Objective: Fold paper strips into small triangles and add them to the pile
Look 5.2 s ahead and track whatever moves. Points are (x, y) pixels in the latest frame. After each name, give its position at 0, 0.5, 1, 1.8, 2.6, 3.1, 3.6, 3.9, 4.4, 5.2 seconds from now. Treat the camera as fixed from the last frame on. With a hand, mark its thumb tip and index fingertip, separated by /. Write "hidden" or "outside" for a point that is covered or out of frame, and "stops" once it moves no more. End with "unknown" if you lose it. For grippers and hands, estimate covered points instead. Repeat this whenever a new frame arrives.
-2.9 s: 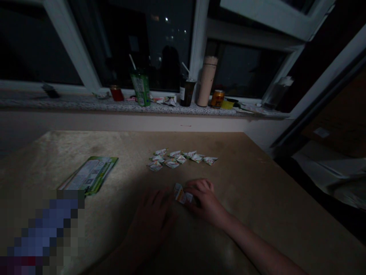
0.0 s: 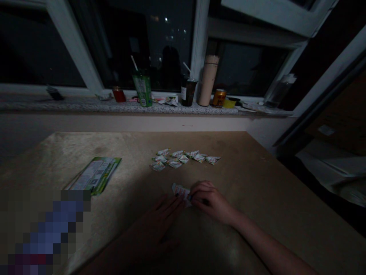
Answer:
left hand: (177, 241)/(187, 203) (177, 242)/(189, 204) (179, 245)/(187, 202) (176, 241)/(187, 204) (182, 252)/(188, 203) (183, 264)/(188, 205) (186, 261)/(190, 204) stops
right hand: (192, 202)/(191, 205) (188, 193)/(192, 196) (191, 193)/(193, 196) (190, 193)/(193, 195) (190, 192)/(191, 192) (190, 199)/(194, 193) (189, 201)/(193, 194) (191, 200)/(193, 193) (195, 199)/(193, 193) (198, 197)/(195, 193)

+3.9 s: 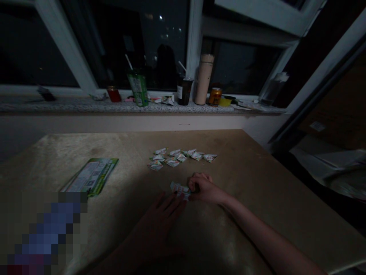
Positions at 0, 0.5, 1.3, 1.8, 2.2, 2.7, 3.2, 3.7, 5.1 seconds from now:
right hand: (190, 198)/(191, 191) (193, 197)/(191, 191) (196, 195)/(193, 191) (198, 193)/(195, 190) (198, 194)/(196, 190) (193, 197)/(190, 193) (189, 199)/(188, 192) (189, 196)/(177, 184) (186, 204)/(184, 200)

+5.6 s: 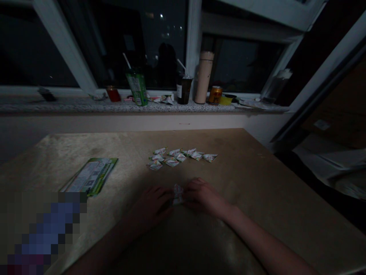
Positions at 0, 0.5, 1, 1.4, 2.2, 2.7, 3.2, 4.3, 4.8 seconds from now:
left hand: (170, 207)/(177, 197) (171, 202)/(173, 194) (171, 193)/(173, 193) (171, 192)/(172, 192) (173, 195)/(173, 189) (189, 242)/(184, 206) (187, 244)/(181, 201) (185, 240)/(181, 196) (186, 241)/(183, 198)
right hand: (184, 204)/(183, 201) (185, 203)/(183, 200) (179, 198)/(182, 193) (179, 194)/(179, 191) (181, 193)/(180, 192) (181, 192)/(180, 193) (181, 193)/(180, 193) (188, 195)/(193, 190) (193, 194)/(196, 188)

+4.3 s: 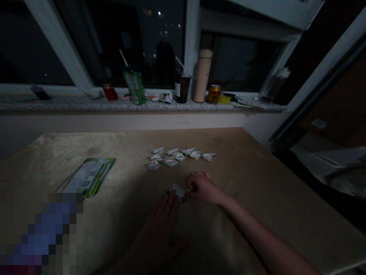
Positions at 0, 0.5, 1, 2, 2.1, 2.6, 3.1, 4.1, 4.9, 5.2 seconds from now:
white and green printed paper strip: (179, 193) (179, 193) (179, 193) (179, 193) (178, 193) (178, 192) (177, 193) (171, 194) stops
left hand: (184, 240)/(179, 196) (185, 240)/(181, 197) (187, 237)/(182, 197) (188, 237)/(183, 198) (188, 237)/(184, 198) (187, 236)/(183, 196) (174, 227)/(178, 199) (179, 258)/(174, 201) (163, 245)/(161, 202) (158, 246)/(157, 202)
right hand: (187, 195)/(191, 190) (191, 194)/(194, 188) (195, 192)/(189, 192) (191, 193)/(186, 192) (190, 193)/(186, 193) (186, 194)/(186, 193) (185, 194)/(186, 193) stops

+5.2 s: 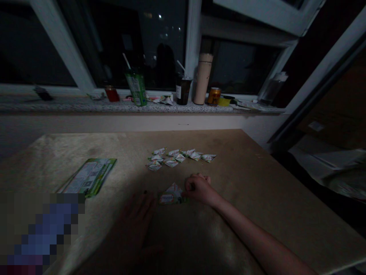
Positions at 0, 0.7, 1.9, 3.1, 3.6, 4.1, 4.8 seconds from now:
white and green printed paper strip: (173, 195) (177, 194) (181, 200) (176, 197) stops
left hand: (159, 246)/(158, 202) (169, 197)/(174, 184) (165, 203)/(180, 201) (183, 237)/(187, 204) (186, 243)/(190, 204) (190, 240)/(189, 202) (190, 242)/(192, 203)
right hand: (183, 195)/(188, 192) (186, 198)/(185, 189) (187, 199)/(187, 196) (187, 198)/(189, 197) (188, 196)/(188, 196) (190, 194)/(190, 188) (192, 194)/(189, 191)

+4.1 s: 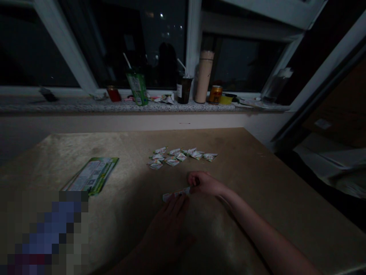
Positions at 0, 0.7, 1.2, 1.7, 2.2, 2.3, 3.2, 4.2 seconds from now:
white and green printed paper strip: (176, 195) (177, 195) (176, 195) (174, 196) (180, 201) (178, 201) (170, 199) (170, 200)
left hand: (190, 238)/(190, 201) (190, 240)/(192, 202) (189, 241)/(192, 200) (188, 239)/(190, 199) (168, 211)/(180, 204) (161, 205)/(172, 201) (154, 205)/(167, 198) (165, 202)/(166, 202)
right hand: (191, 193)/(191, 187) (193, 193)/(190, 190) (192, 193)/(189, 190) (191, 196)/(188, 191) (188, 197)/(187, 194) (187, 198)/(187, 195) (171, 208)/(169, 204) (173, 211)/(170, 207)

